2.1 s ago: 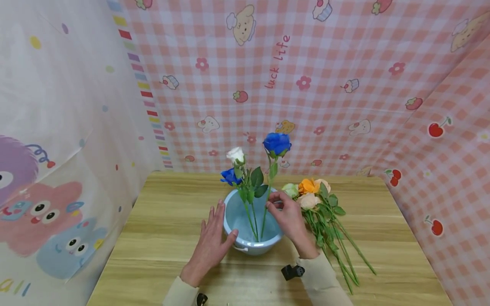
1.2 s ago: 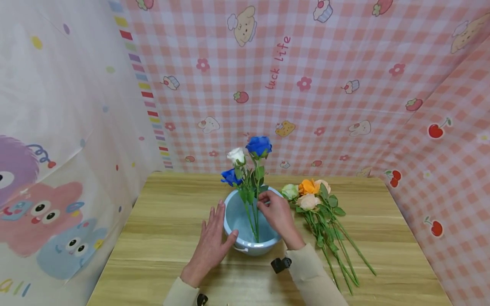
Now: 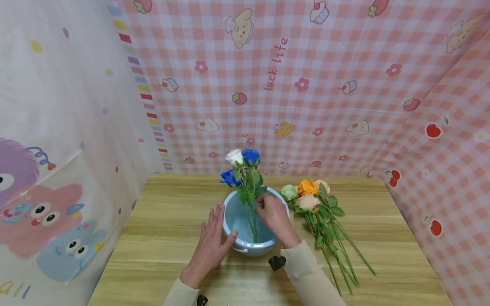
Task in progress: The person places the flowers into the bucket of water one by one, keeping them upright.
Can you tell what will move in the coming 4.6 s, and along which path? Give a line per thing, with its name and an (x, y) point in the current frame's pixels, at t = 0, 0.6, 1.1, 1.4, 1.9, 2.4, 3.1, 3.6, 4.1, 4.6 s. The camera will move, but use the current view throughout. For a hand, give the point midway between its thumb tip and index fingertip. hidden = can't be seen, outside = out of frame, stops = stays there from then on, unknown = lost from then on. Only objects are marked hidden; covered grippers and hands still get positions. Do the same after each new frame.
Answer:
right hand: (255, 203) (261, 196) (284, 193) (301, 194) (327, 197) (341, 202) (343, 218) (339, 225) (338, 229) (340, 225)

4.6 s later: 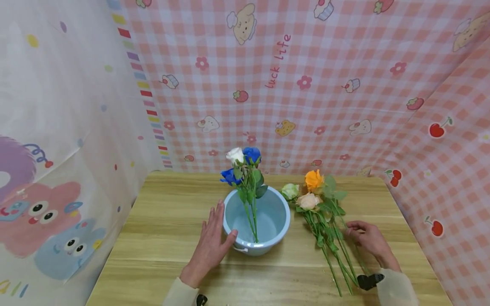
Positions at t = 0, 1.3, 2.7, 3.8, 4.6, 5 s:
orange rose: (314, 180) (327, 139) (324, 106) (282, 131) (269, 135) (258, 139)
right hand: (341, 225) (330, 203) (299, 185) (272, 199) (265, 200) (261, 202)

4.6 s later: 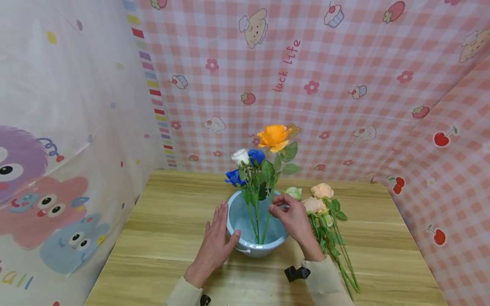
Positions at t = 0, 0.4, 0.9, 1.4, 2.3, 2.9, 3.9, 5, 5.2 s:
orange rose: (275, 138) (264, 141) (253, 144) (249, 149) (264, 153) stops
right hand: (269, 202) (265, 204) (262, 204) (261, 206) (264, 203) (288, 201) (340, 211) (339, 228) (337, 232)

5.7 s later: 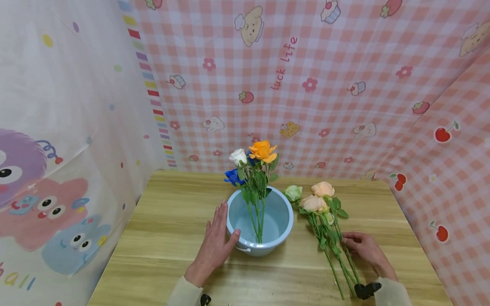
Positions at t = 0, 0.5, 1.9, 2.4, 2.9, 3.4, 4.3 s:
peach rose: (323, 190) (330, 181) (341, 140) (337, 127) (329, 115) (300, 111) (269, 134)
right hand: (337, 233) (342, 228) (335, 205) (324, 199) (312, 193) (291, 190) (269, 202)

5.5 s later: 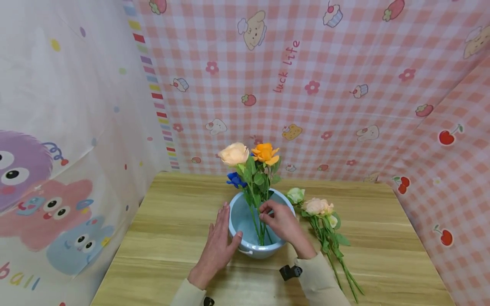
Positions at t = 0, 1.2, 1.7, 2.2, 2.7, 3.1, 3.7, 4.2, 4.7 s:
peach rose: (234, 154) (212, 175) stops
right hand: (258, 212) (250, 217) (262, 209) (303, 211) (339, 218) (347, 230) (340, 244) (337, 251) (336, 254)

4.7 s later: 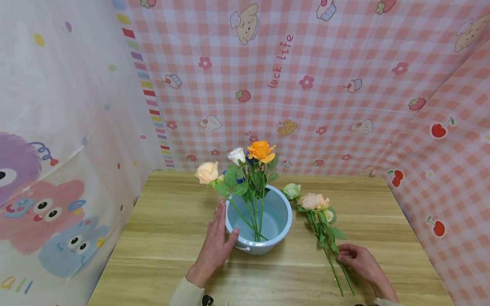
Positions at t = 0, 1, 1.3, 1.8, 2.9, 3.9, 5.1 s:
peach rose with a side bud: (315, 201) (330, 195) (336, 185) (339, 172) (332, 147) (306, 130) (274, 120)
right hand: (332, 248) (339, 243) (342, 236) (340, 227) (326, 208) (302, 196) (275, 187)

